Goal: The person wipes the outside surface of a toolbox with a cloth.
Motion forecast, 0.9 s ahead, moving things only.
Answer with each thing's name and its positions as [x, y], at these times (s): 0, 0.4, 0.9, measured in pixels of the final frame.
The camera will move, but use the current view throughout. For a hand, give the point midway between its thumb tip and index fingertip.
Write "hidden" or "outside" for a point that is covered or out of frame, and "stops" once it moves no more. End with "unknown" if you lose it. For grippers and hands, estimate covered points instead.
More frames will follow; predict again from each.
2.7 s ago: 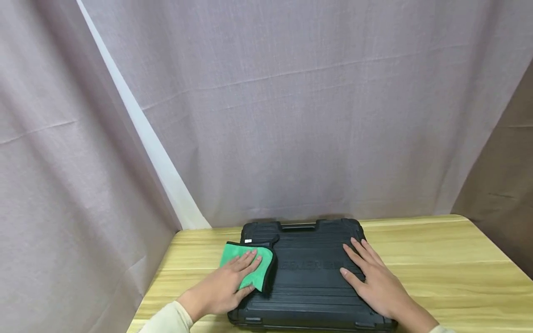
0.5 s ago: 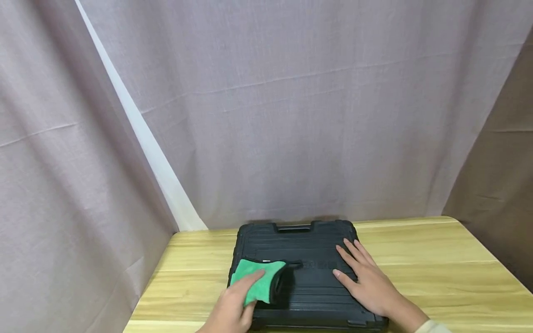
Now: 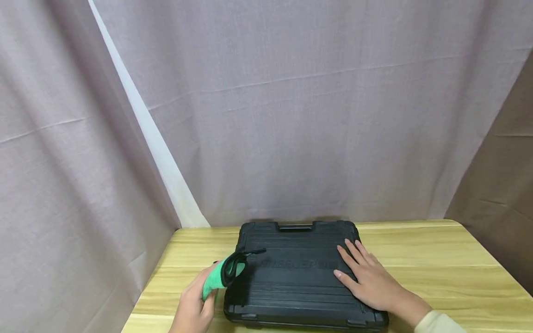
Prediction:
green cleaning cloth: [223, 274] [217, 273] [211, 273]
left hand: [228, 270] [223, 270] [217, 271]
right hand: [342, 257] [323, 237] [306, 225]

